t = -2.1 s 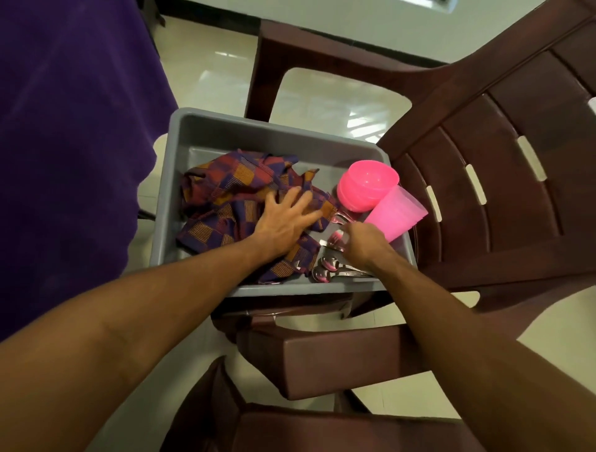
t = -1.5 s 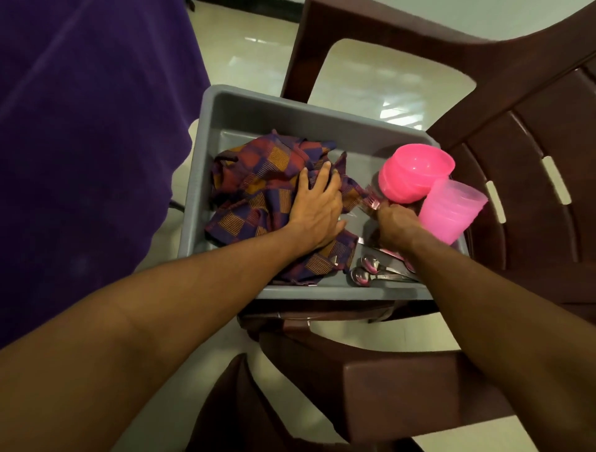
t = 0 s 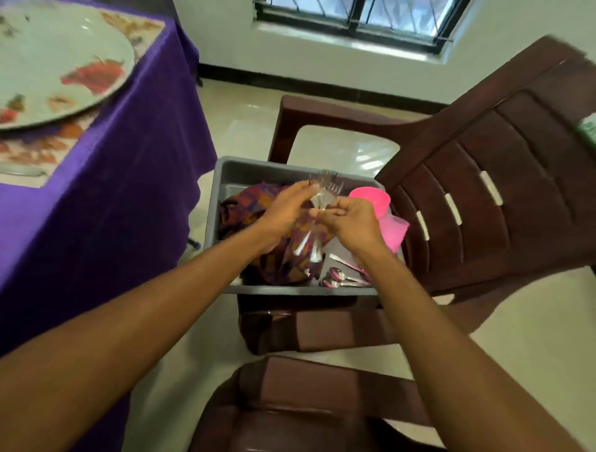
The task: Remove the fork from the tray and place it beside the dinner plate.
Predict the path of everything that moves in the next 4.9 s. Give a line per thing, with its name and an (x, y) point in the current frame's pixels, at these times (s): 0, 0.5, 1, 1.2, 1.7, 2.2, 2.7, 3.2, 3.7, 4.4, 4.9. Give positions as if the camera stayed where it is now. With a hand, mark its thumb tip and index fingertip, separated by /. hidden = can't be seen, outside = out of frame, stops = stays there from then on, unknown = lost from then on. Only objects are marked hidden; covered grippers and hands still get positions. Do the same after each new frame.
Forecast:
bunch of steel forks: (318, 212) (224, 366) hidden hidden hidden hidden outside outside outside outside outside
left hand: (319, 190)/(324, 192) (239, 311)/(270, 322) unknown
right hand: (312, 218)/(316, 214) (231, 359)/(209, 368) unknown

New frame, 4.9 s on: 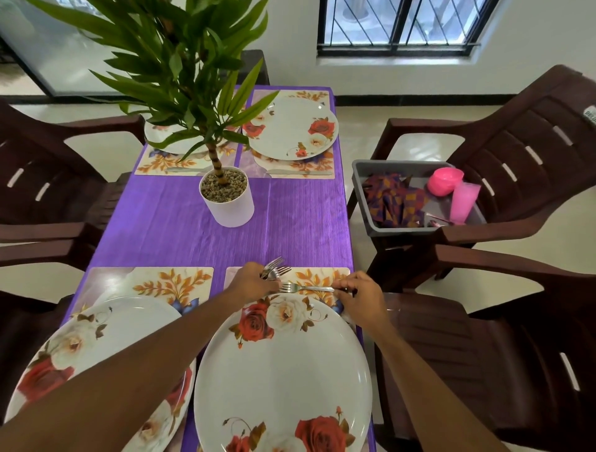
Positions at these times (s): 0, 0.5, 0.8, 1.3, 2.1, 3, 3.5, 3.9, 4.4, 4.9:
steel fork: hidden hidden hidden (179, 297) (116, 288) (119, 289) (125, 290) (126, 289) (125, 288) (113, 292)
bunch of steel forks: (270, 271) (256, 267) (240, 305) (137, 325) (104, 284) (78, 280) (85, 278) (84, 275) (84, 279) (63, 273)
left hand: (280, 283)/(272, 283) (260, 266)/(267, 273) (253, 286)/(263, 292) (160, 298)/(167, 312) (99, 286)/(107, 296) (85, 290)/(85, 291) (90, 288)/(90, 288) (90, 286)/(91, 287) (92, 289)/(92, 285) (70, 275)/(74, 284)
right hand: (334, 290)/(335, 284) (332, 275)/(329, 273) (269, 278)/(267, 277) (198, 285)/(196, 291) (134, 273)/(139, 260) (145, 281)/(146, 279) (145, 283)/(152, 280) (148, 282)/(157, 280) (143, 282)/(155, 281) (162, 275)/(160, 282)

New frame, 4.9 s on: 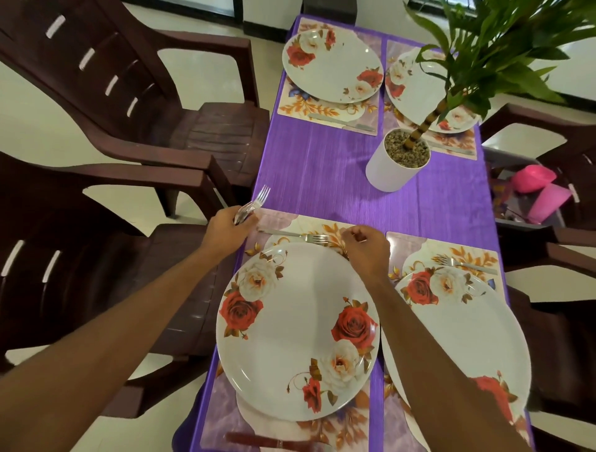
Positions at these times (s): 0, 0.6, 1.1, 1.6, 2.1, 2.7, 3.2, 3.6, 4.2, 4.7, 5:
bunch of steel forks: (248, 210) (267, 308) (106, 425) outside outside outside outside outside outside outside outside
left hand: (256, 213)/(254, 223) (273, 309)/(283, 323) (105, 432)/(132, 435) outside outside outside outside outside outside outside outside
right hand: (345, 230)/(343, 236) (275, 310)/(282, 307) (104, 429)/(108, 416) outside outside outside outside outside outside outside outside

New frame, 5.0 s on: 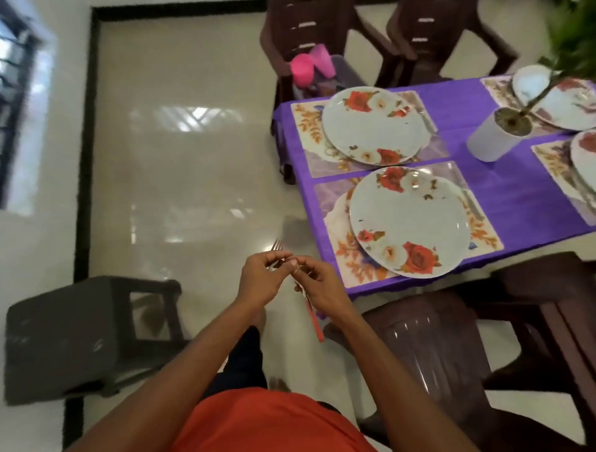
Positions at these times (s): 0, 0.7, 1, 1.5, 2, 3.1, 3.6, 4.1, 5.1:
steel fork: (308, 303) (343, 228) (343, 232) (349, 227) (354, 226) (356, 242) (358, 241) (361, 229) (356, 217)
bunch of steel forks: (273, 257) (326, 192) (334, 195) (341, 191) (347, 191) (349, 198) (350, 199) (345, 179) (311, 122)
left hand: (293, 262)/(292, 254) (332, 205)/(335, 204) (337, 209)/(339, 209) (344, 203)/(345, 205) (348, 204)/(349, 205) (351, 211)/(350, 209) (353, 212)/(350, 211) (349, 190)/(351, 193) (307, 125)/(309, 123)
right hand: (292, 265)/(284, 261) (342, 234)/(340, 230) (344, 242)/(346, 238) (351, 235)/(354, 237) (357, 232)/(363, 236) (359, 266)/(366, 264) (363, 263)/(369, 266) (365, 243)/(369, 240) (317, 143)/(317, 140)

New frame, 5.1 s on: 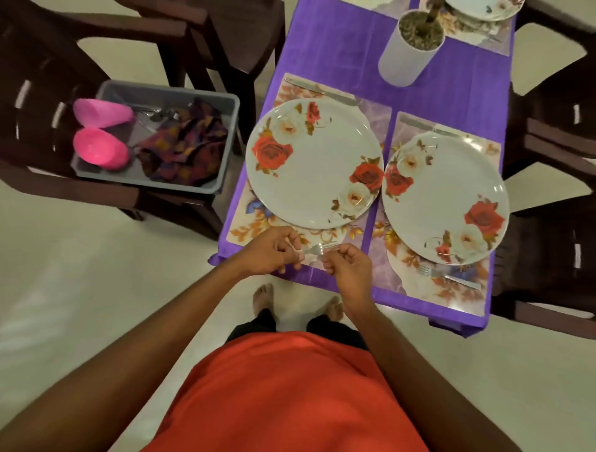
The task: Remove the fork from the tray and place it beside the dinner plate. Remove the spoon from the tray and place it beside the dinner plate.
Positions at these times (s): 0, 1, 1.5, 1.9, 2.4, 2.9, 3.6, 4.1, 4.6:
bunch of steel forks: (304, 251) (287, 232) (287, 233) (284, 231) stops
left hand: (301, 256)/(297, 251) (261, 229)/(265, 220) (261, 229)/(261, 221) (260, 229)/(261, 218) (214, 223)/(216, 220) (122, 190)/(126, 187) (94, 141)/(69, 135) (106, 144)/(85, 141) (92, 135)/(69, 128)
right hand: (327, 255)/(325, 255) (310, 239)/(313, 244) (309, 240)/(315, 245) (311, 238)/(316, 247) (306, 238)/(307, 246) (147, 157)/(155, 167) (132, 117)/(139, 111) (146, 123)/(149, 114) (149, 110)/(150, 104)

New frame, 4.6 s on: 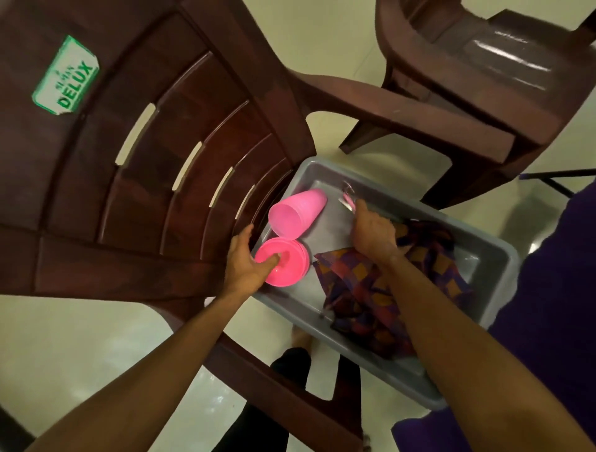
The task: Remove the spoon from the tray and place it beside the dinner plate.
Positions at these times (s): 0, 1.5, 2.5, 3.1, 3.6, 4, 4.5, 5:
bunch of steel spoons: (351, 200) outside outside outside outside outside outside outside
left hand: (283, 256)/(253, 227) outside outside outside outside outside outside outside
right hand: (360, 222)/(360, 206) outside outside outside outside outside outside outside

